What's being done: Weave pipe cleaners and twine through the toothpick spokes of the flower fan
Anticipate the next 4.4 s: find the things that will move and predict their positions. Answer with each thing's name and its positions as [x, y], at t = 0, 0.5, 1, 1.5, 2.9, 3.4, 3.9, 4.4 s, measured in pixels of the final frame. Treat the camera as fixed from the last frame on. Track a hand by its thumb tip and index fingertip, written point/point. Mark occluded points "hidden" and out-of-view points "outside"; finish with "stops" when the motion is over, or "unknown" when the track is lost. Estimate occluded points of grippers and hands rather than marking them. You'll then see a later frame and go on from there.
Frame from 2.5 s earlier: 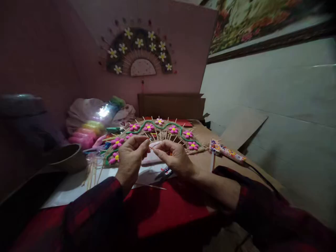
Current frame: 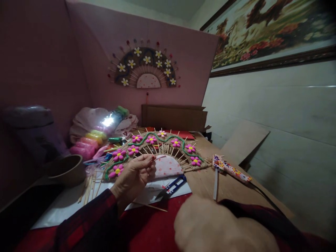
small red bead: [154, 158] [154, 158] [156, 160] [158, 161] stops
left hand: [155, 160]/[153, 160] [154, 162]/[154, 158] [155, 163]/[157, 159] [157, 165]/[158, 159] [159, 165]/[161, 160] stops

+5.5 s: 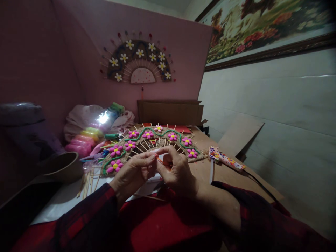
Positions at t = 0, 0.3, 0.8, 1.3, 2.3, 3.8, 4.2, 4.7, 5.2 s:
orange thread with purple bead: [160, 160] [161, 162] [163, 158] [153, 153] [154, 154] [159, 163] [164, 156] [173, 153] [166, 154]
left hand: [157, 158]/[161, 152] [158, 160]/[160, 156] [157, 154]/[157, 162] [151, 150]/[150, 158] [152, 150]/[153, 157] [153, 148]/[161, 153] [167, 166]/[165, 164] [162, 178]/[162, 182] [167, 161]/[167, 161]
right hand: [158, 162]/[157, 156] [157, 161]/[156, 157] [157, 159]/[158, 156] [155, 162]/[155, 157] [152, 161]/[152, 164] [156, 153]/[157, 157] [167, 141]/[167, 144] [179, 132]/[178, 135] [172, 137]/[171, 141]

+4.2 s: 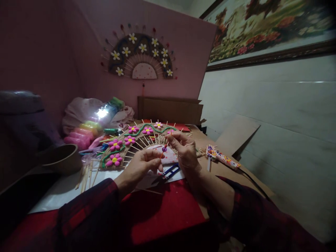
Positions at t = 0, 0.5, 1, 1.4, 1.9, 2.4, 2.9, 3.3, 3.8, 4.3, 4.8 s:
orange thread with purple bead: [164, 150] [173, 148] [166, 149] [171, 148] [161, 159] [165, 152] [166, 151] [169, 149] [162, 151] [171, 146] [164, 150]
left hand: [167, 160]/[165, 159] [160, 172]/[161, 176] [167, 156]/[166, 156] [157, 169]/[162, 168] [162, 151]/[163, 147] [163, 155]/[163, 152] [169, 165]/[163, 169] [166, 161]/[155, 169] [166, 156]/[161, 163] [156, 162]/[159, 161] [163, 154]/[161, 156]
right hand: [167, 137]/[167, 140] [179, 128]/[179, 131] [173, 133]/[172, 137] [181, 127]/[180, 132] [166, 138]/[164, 143] [166, 138]/[165, 142] [171, 134]/[170, 137] [174, 131]/[172, 136] [167, 136]/[166, 140] [180, 127]/[179, 132] [169, 134]/[169, 139]

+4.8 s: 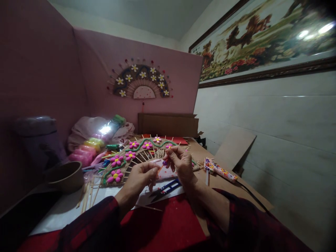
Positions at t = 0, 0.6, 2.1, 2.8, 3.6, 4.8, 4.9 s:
orange thread with purple bead: [164, 165] [171, 163] [161, 174] [160, 180] [159, 177] [154, 167] [154, 165]
left hand: [163, 169]/[161, 170] [154, 175]/[157, 179] [152, 159]/[150, 168] [153, 159]/[148, 170] [152, 158]/[146, 173] [151, 164]/[150, 170] [149, 162]/[149, 167]
right hand: [168, 149]/[168, 153] [172, 145]/[171, 150] [158, 158]/[151, 173] [155, 170]/[156, 173] [156, 169]/[159, 171] [154, 167]/[157, 170] [154, 166]/[158, 170]

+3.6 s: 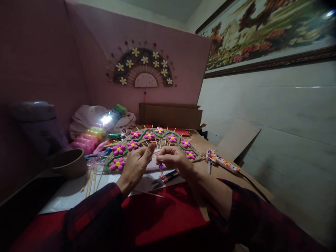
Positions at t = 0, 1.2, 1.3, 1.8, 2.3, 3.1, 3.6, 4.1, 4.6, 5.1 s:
small brown bowl: [68, 164] [68, 164] [68, 164] [68, 164] [75, 156] [110, 170] [109, 175] [107, 176] [108, 176] [104, 165]
orange thread with purple bead: [161, 166] [156, 156] [155, 154] [157, 154] [154, 156] stops
left hand: [154, 147]/[147, 161] [152, 153]/[151, 158] [150, 151]/[150, 156] [119, 157]/[121, 154] [75, 172]/[85, 170] [98, 198]/[113, 188] [97, 202]/[111, 192] [104, 204]/[114, 194] [101, 205]/[114, 196] [116, 185]/[114, 187]

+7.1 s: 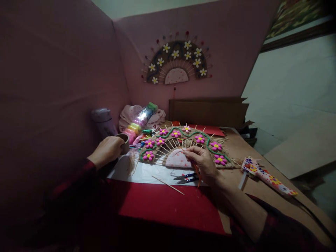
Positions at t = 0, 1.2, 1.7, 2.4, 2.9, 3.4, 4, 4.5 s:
orange thread with purple bead: [198, 175] [194, 172] [181, 153] [181, 153] [181, 154] [178, 153] stops
left hand: [120, 148]/[120, 151] [134, 147]/[135, 147] [178, 150]/[178, 150] [175, 150]/[176, 152] [175, 152]/[176, 150] stops

